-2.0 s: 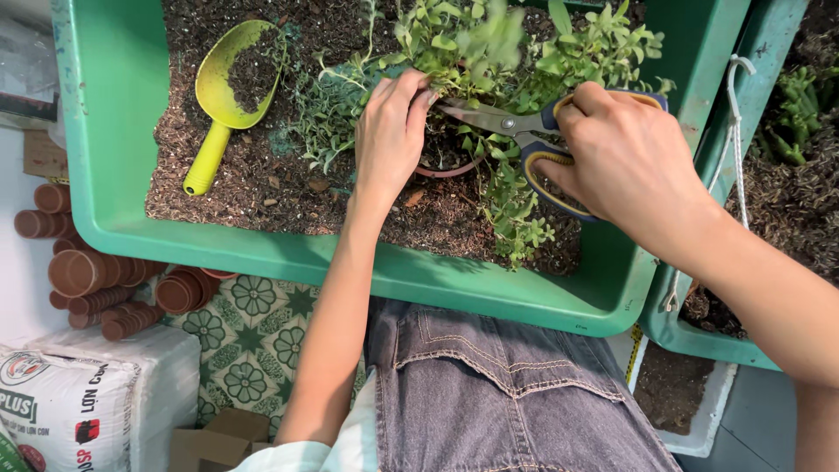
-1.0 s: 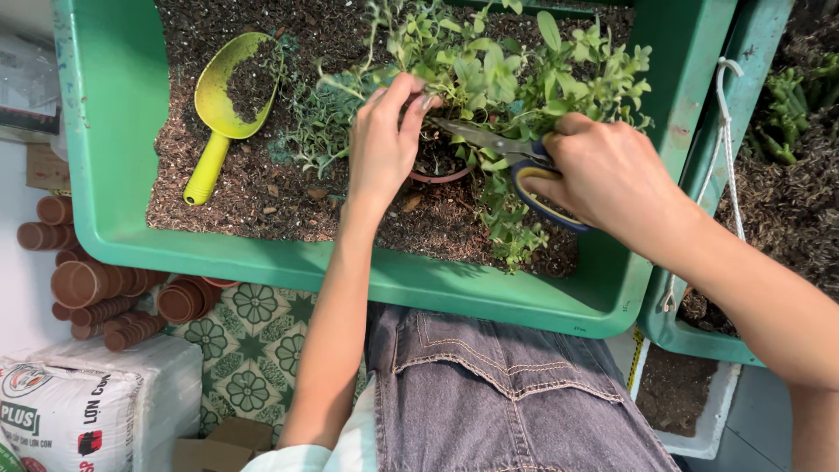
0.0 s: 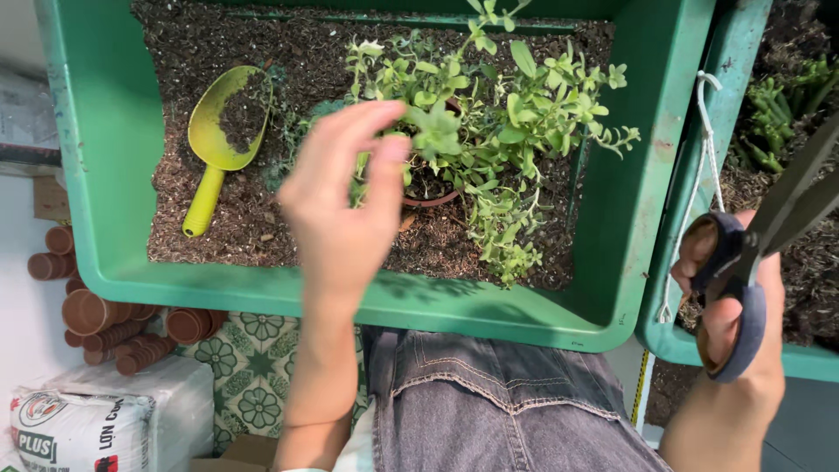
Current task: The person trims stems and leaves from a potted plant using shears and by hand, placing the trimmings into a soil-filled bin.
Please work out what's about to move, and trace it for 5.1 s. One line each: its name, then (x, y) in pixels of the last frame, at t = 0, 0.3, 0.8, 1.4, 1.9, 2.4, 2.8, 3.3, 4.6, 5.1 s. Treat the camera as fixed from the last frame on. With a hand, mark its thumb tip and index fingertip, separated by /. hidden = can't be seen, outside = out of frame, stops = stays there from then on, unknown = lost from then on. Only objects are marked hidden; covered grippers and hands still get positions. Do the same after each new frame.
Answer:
scissors with blue and yellow handles: (747, 249) (738, 239) (702, 224) (672, 225) (638, 231) (557, 235) (530, 221) (516, 214) (516, 219) (519, 221)
left hand: (395, 137)/(379, 105) (480, 147)/(502, 130) (519, 161)/(508, 147) (499, 224)/(488, 221) (482, 176)/(465, 150) (460, 153)/(453, 141) (464, 173)/(454, 149) (460, 180)/(458, 139) (465, 144)/(461, 126) (468, 139)/(467, 132)
right hand: (707, 311)/(703, 246) (720, 299)/(693, 248) (691, 270)/(673, 225) (649, 260)/(658, 235) (608, 264)/(628, 236) (553, 268)/(583, 258) (545, 256)/(562, 228) (530, 249)/(546, 220) (515, 235)/(532, 215) (516, 239)/(540, 216)

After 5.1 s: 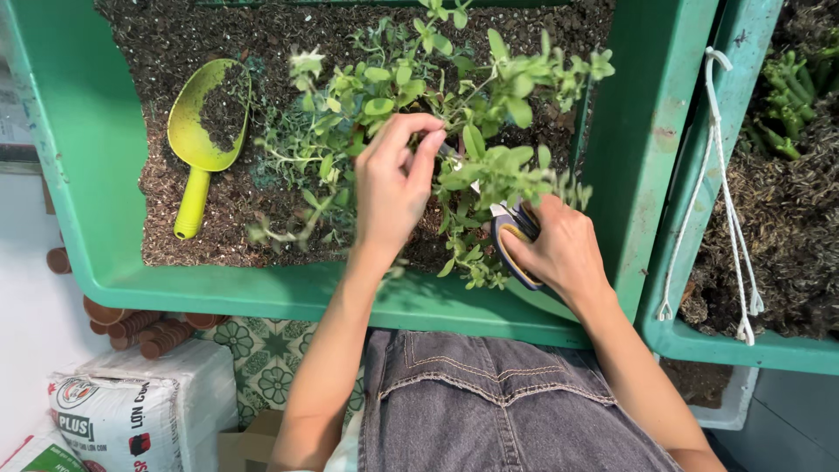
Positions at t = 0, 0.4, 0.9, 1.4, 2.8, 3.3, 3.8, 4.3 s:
scissors with blue and yellow handles: (505, 210) (513, 211) (540, 228) (527, 264) (512, 28) (516, 19) (532, 28) (527, 41)
thin green stem cutting: (448, 123) (306, 110) (199, 71) hidden hidden hidden hidden hidden
left hand: (436, 134)/(435, 126) (260, 140)/(252, 138) (131, 112)/(118, 109) (466, 209)/(470, 170) (346, 180)/(340, 146) (347, 185)/(345, 178) (368, 222)/(360, 210) (398, 245)/(385, 224)
right hand: (502, 230)/(527, 204) (500, 244)/(543, 216) (524, 268)/(558, 234) (536, 300)/(563, 259) (517, 68)/(534, 43) (569, 59)/(566, 71) (564, 57)/(563, 57) (542, 106)/(557, 77)

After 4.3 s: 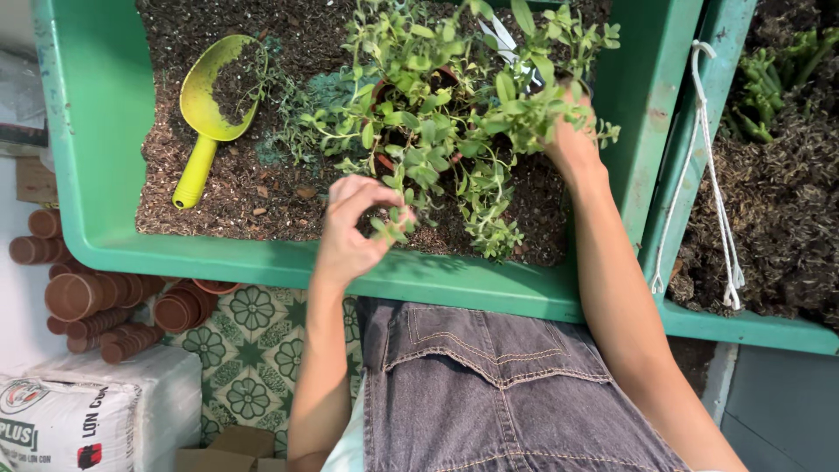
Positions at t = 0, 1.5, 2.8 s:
scissors with blue and yellow handles: (522, 66) (545, 119) (545, 119)
left hand: (407, 222)/(397, 202) (481, 279)/(474, 264) (477, 262)/(478, 258)
right hand: (534, 120)/(547, 97) (471, 210)/(449, 211) (489, 213)/(469, 220)

